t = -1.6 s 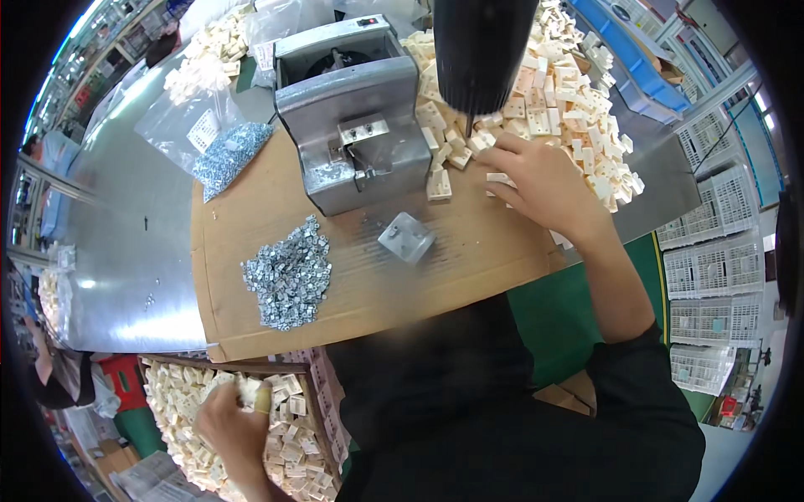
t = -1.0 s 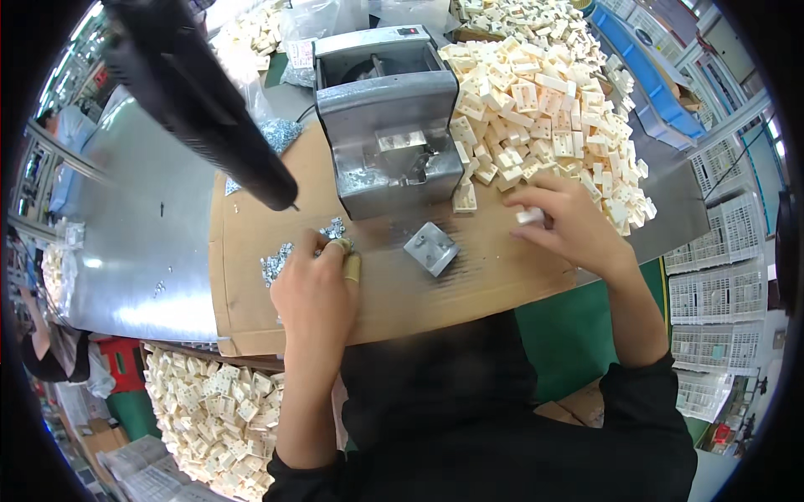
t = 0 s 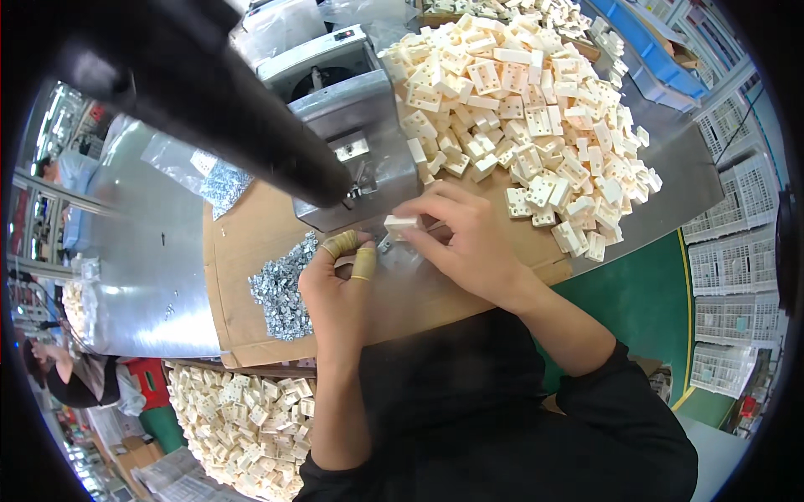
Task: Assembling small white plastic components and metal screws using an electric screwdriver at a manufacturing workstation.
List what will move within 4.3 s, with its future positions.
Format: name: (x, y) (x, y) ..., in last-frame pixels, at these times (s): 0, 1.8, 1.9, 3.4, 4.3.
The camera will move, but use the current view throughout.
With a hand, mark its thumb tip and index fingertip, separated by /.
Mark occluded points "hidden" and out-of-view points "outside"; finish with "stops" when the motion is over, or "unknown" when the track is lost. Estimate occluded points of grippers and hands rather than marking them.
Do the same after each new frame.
black electric screwdriver: (201, 100) (353, 18) (401, 16) (491, 60) (522, 105)
white plastic block with holes: (403, 226) (398, 249) (396, 249) (397, 251) (399, 262)
left hand: (367, 247)/(364, 240) (408, 272)/(373, 226) (409, 271)/(374, 223) (404, 269)/(377, 238) (402, 286)/(378, 238)
right hand: (405, 232)/(401, 214) (148, 11)/outside unknown

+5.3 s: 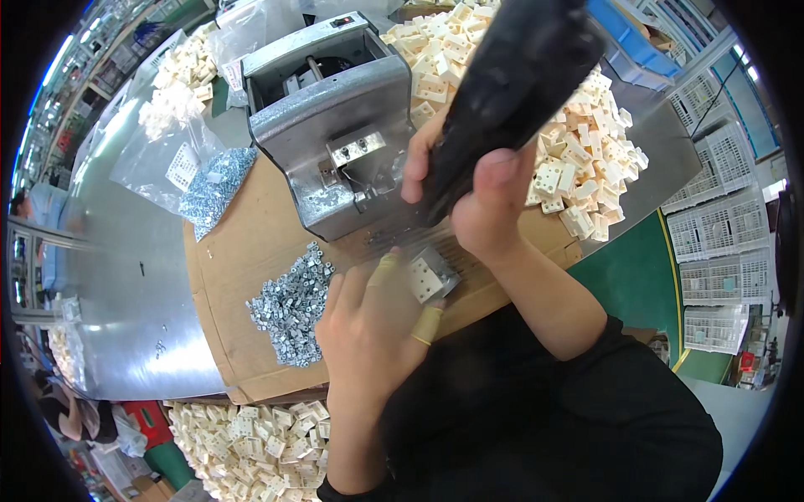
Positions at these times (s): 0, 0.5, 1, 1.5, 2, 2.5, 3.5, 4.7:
black electric screwdriver: (509, 94) (495, 95) (569, 101) hidden (761, 342) (671, 255) (698, 266) (592, 218)
left hand: (430, 305)/(396, 253) (426, 297)/(391, 258) (402, 282)/(375, 251) (409, 279)/(389, 271) (413, 278)/(392, 277) (396, 300)/(380, 279) (425, 308)/(416, 301) (440, 302)/(405, 262)
right hand: (526, 157)/(440, 105) (483, 152)/(437, 95) (577, 151)/(457, 71) (712, 205)/outside (728, 216)/outside (718, 227)/(579, 29) (710, 260)/(606, 60) (731, 265)/(628, 42)

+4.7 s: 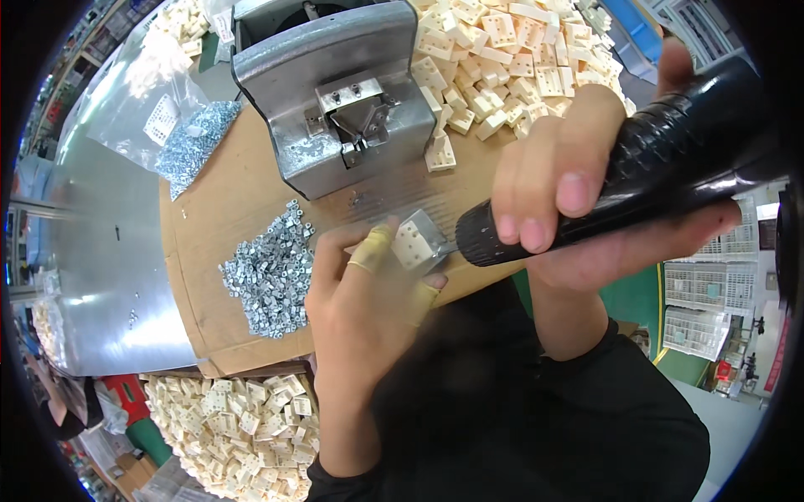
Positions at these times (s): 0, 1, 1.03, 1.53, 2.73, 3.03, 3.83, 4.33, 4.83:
black electric screwdriver: (641, 169) (562, 127) (558, 124) (222, 393) (76, 174) stops
white plastic block with holes: (411, 245) (418, 246) (416, 246) hidden (221, 460) hidden hidden hidden hidden
white plastic block with holes: (440, 153) (440, 153) (440, 153) (440, 153) (440, 153) (440, 153) (440, 153) (433, 164) (433, 188)
left hand: (428, 272)/(393, 225) (428, 263)/(399, 229) (428, 263)/(399, 229) (436, 238)/(405, 217) (233, 445)/(225, 465) (218, 422)/(202, 421) (314, 243)/(307, 233) (389, 231)/(380, 217) (394, 237)/(387, 224)
right hand: (750, 259)/(662, 12) (717, 237)/outside (715, 236)/outside (652, 169)/outside (648, 176)/(602, 126) (590, 200)/(541, 194) (497, 180)/(486, 170) (431, 166)/(443, 140) (438, 196)/(433, 172)

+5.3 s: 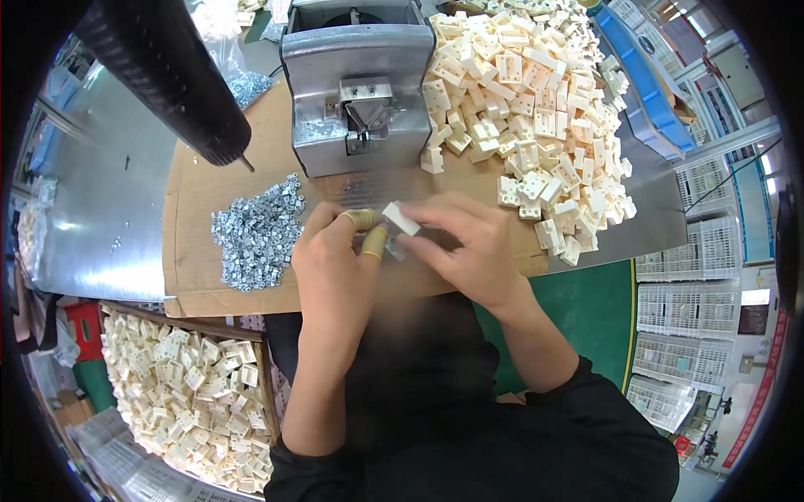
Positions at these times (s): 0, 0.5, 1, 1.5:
black electric screwdriver: (166, 73) (166, 73) (377, 25) (462, 28)
white plastic block with holes: (401, 218) (386, 229) (393, 231) (397, 232)
left hand: (376, 230)/(369, 218) (371, 277)/(358, 230) (392, 263)/(378, 195) (402, 252)/(385, 209)
right hand: (404, 240)/(407, 211) (401, 251)/(393, 229) outside outside

